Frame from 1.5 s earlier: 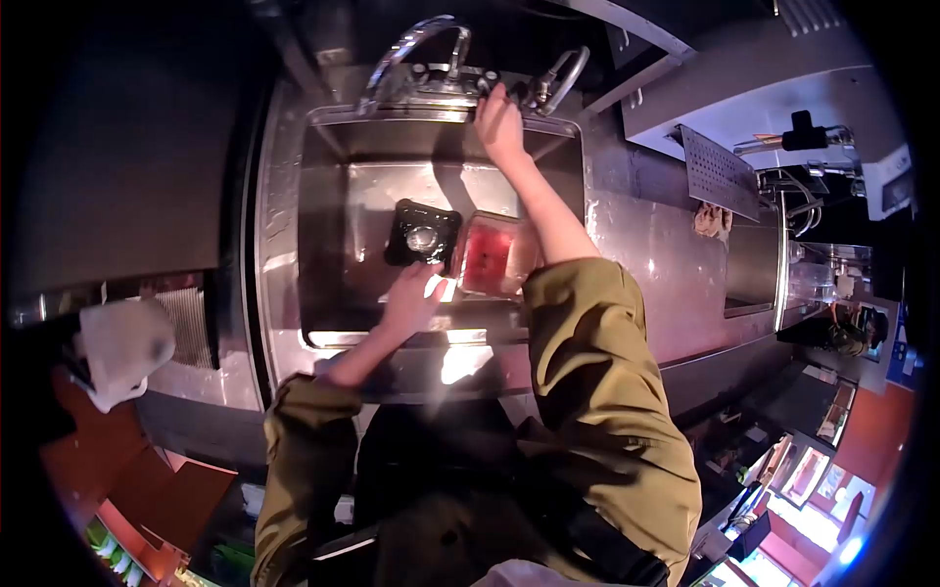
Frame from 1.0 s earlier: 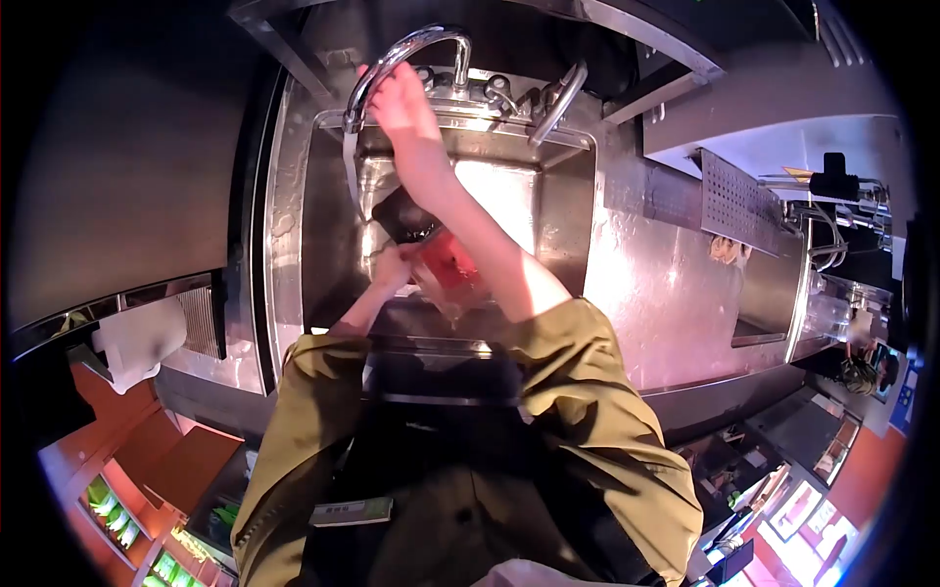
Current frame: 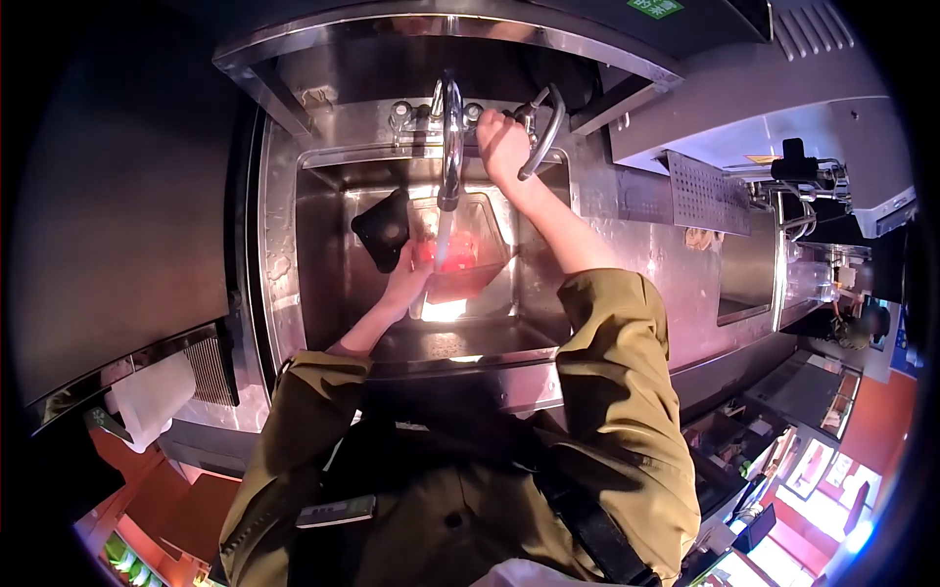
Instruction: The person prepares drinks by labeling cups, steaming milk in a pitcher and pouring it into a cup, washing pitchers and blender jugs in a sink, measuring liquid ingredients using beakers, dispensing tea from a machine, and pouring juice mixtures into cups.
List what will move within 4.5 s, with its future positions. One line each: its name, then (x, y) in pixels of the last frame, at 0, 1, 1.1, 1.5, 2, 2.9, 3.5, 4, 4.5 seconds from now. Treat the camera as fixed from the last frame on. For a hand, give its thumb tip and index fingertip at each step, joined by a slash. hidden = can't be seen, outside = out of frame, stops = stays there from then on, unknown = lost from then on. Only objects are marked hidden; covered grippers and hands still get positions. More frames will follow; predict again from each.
clear blender jug: (458, 247) (445, 257) (441, 264) (449, 257) (482, 250) (573, 342) (459, 261) (427, 236) (491, 285)
black blender lid: (382, 229) (382, 229) (382, 229) (382, 229) (358, 292) (460, 284) (371, 285) (368, 280) (378, 296)
left hand: (430, 267)/(418, 242) (459, 317)/(460, 302) (426, 332)/(437, 324) (390, 275)/(387, 274) (386, 301)/(384, 281) (449, 273)/(450, 274) (376, 279)/(373, 281) (366, 278)/(367, 274) (410, 252)/(420, 248)
right hand: (491, 128)/(493, 119) (470, 274)/(474, 277) (478, 276)/(480, 273) (499, 294)/(498, 293) (476, 189)/(485, 193) (656, 303)/(647, 302) (519, 283)/(513, 249) (477, 268)/(468, 253) (401, 318)/(410, 302)

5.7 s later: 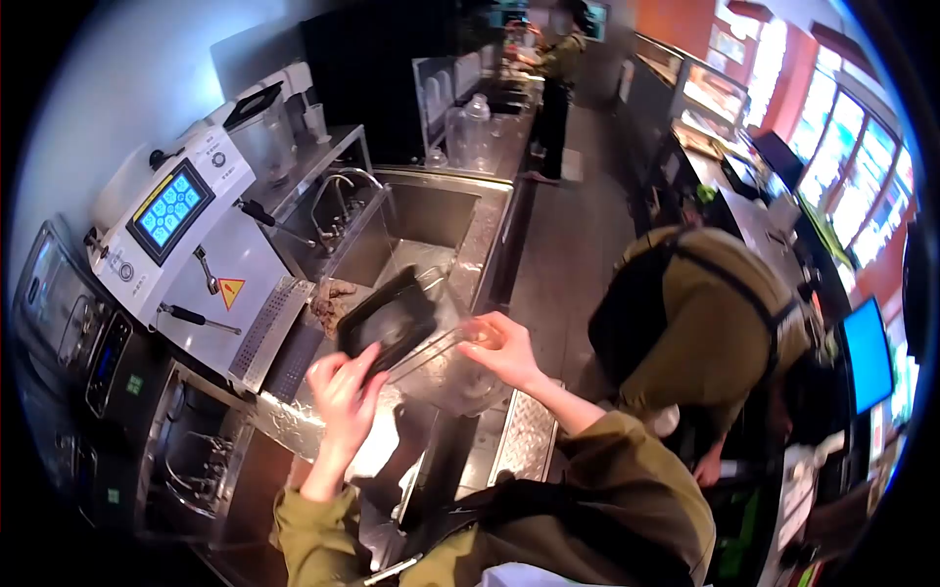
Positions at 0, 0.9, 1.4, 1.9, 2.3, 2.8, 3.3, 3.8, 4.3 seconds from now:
clear blender jug: (441, 357) (357, 93) (317, 101) (313, 104) (313, 104) (313, 104) (313, 104) hidden hidden
black blender lid: (388, 320) (345, 59) (308, 73) (301, 74) (301, 74) (301, 74) (301, 74) hidden hidden
left hand: (386, 377)/(374, 348) (381, 235)/(374, 222) (395, 236)/(387, 231) (431, 250)/(409, 236) (434, 253)/(402, 239) (436, 327)/(394, 312) (546, 174)/(529, 158) (608, 186)/(608, 182) (740, 308)/(737, 320)
right hand: (461, 347)/(471, 328) (373, 66)/(376, 67) (332, 79)/(336, 80) (418, 170)/(416, 177) (425, 214)/(422, 209) (403, 278)/(391, 270) (546, 172)/(542, 174) (626, 236)/(626, 241) (648, 406)/(650, 411)

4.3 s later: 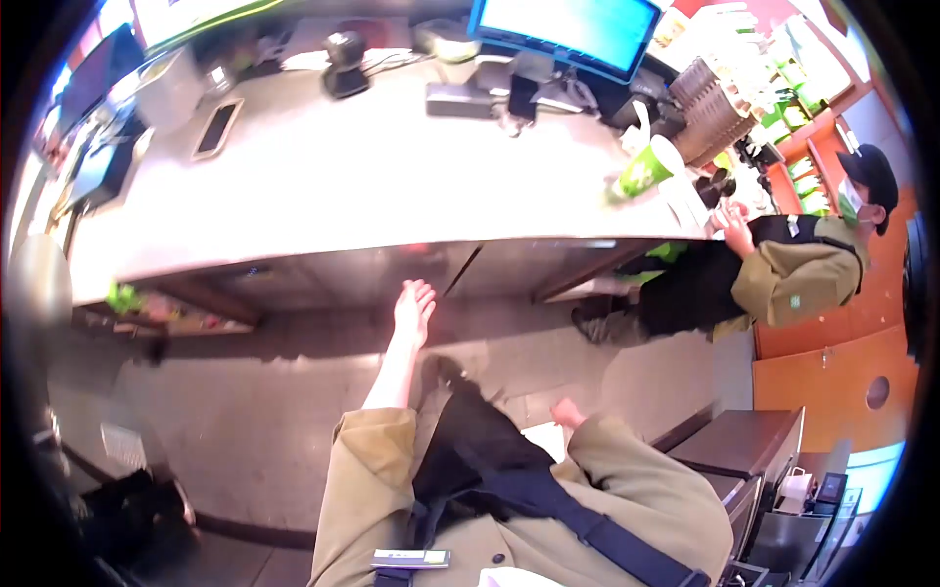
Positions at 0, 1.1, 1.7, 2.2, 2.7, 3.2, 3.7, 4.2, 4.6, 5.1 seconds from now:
stainless steel fridge door: (389, 276) (305, 341) (274, 332) (282, 316) (272, 342) (256, 396) outside hidden hidden hidden
clear bottle of orange juice: hidden hidden hidden (418, 237) (404, 313) (386, 449) outside outside outside outside
white bottle cap: hidden hidden hidden hidden hidden (408, 418) outside outside outside outside
left hand: (408, 280)/(422, 280) (297, 373)/(278, 374) (227, 359)/(210, 355) (219, 357)/(204, 353) unknown
right hand: (551, 421)/(553, 414) (496, 333)/(500, 335) (391, 270)/(387, 260) (417, 254)/(421, 247) unknown

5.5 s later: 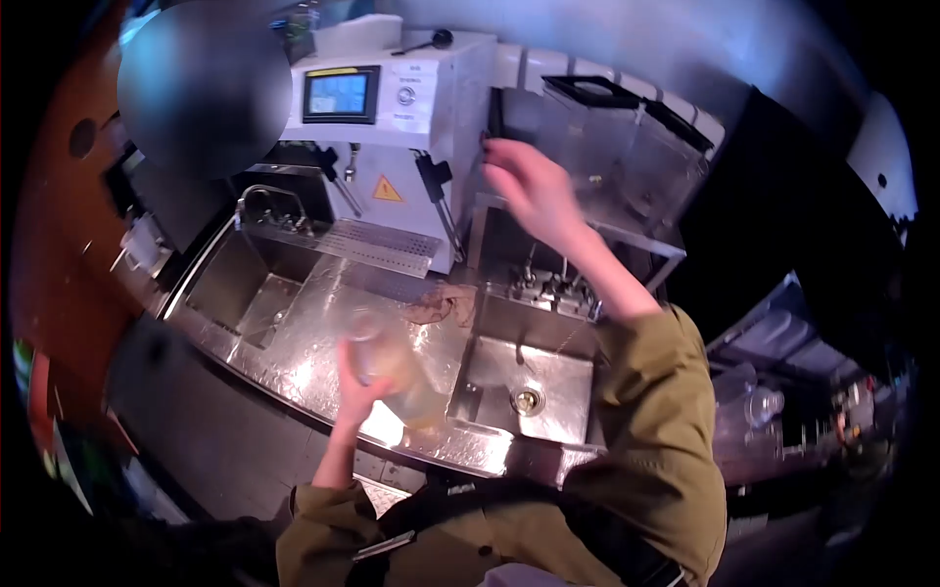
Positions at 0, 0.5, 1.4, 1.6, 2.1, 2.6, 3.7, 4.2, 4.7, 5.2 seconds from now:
clear blender jug: (656, 173) (656, 173) (646, 172) (630, 170) stops
black blender lid: (677, 125) (677, 125) (668, 127) (648, 118) (641, 114) stops
clear bottle of orange juice: (392, 374) (367, 348) (522, 292) (612, 232) (587, 268) (575, 321) (709, 496) (773, 528) (771, 551) outside
small clear measuring beaker: hidden hidden hidden hidden hidden (595, 414) (713, 509) (767, 544) (760, 564) outside
left hand: (396, 383)/(363, 329) (366, 346)/(318, 323) (546, 335)/(487, 286) (625, 268)/(589, 201) (604, 262)/(565, 204) (576, 340)/(566, 264) (691, 518)/(731, 463) (753, 548)/(790, 507) (753, 567)/(788, 532) outside/(785, 584)
right hand: (491, 185)/(496, 157) (574, 262)/(581, 249) (684, 181)/(671, 181) (672, 177)/(659, 180) (630, 155)/(640, 159) (604, 385)/(590, 396) (702, 532)/(713, 511) (755, 557)/(772, 542) (748, 577)/(756, 564) outside

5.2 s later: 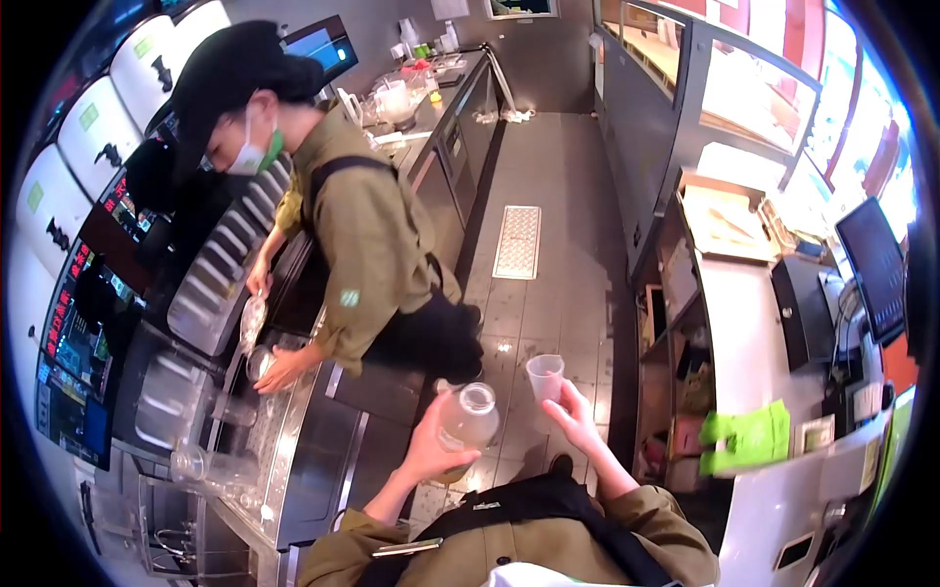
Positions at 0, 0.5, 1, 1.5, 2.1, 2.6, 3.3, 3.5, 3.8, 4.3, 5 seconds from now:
clear bottle of orange juice: (464, 429) (513, 226) (460, 158) (447, 136) (495, 151) (534, 289) outside outside outside (127, 525) (108, 494)
small clear measuring beaker: (546, 380) (555, 231) (477, 158) (437, 135) (463, 188) (466, 292) (293, 561) (259, 576) (231, 559) (175, 488) (159, 469)
left hand: (476, 457)/(444, 393) (529, 238)/(498, 211) (476, 158)/(440, 159) (466, 130)/(431, 144) (522, 159)/(469, 141) (590, 307)/(481, 274) outside outside outside/(153, 583) (145, 543)/(110, 492) (123, 512)/(97, 463)
right hand: (543, 405)/(547, 381) (554, 239)/(552, 233) (481, 158)/(476, 159) (443, 133)/(433, 139) (475, 176)/(453, 192) (466, 258)/(449, 304) (291, 527)/(283, 555) (263, 553)/(253, 568) (238, 547)/(227, 551) (184, 480)/(176, 479) (166, 469)/(161, 461)

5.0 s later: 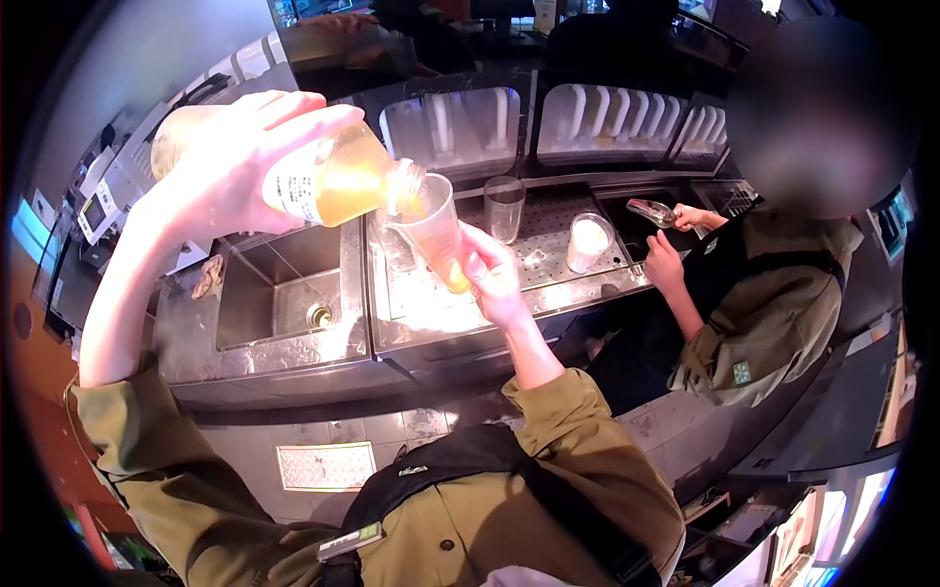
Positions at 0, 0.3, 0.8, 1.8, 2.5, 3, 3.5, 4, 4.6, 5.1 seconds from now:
clear bottle of orange juice: (291, 167) (285, 171) (310, 176) (442, 223) (383, 337) (375, 350) (316, 343) (205, 329) (178, 310) (185, 287)
small clear measuring beaker: (436, 232) (436, 233) (434, 234) (563, 249) (615, 240) (614, 225) (529, 252) (283, 242) (290, 274) (314, 255)
left hand: (279, 210)/(347, 110) (274, 211)/(340, 113) (282, 217)/(353, 120) (434, 284)/(425, 174) (392, 376)/(368, 304) (386, 387)/(361, 319) (327, 362)/(287, 317) (211, 338)/(184, 327) (179, 317)/(167, 311) (185, 293)/(176, 283)

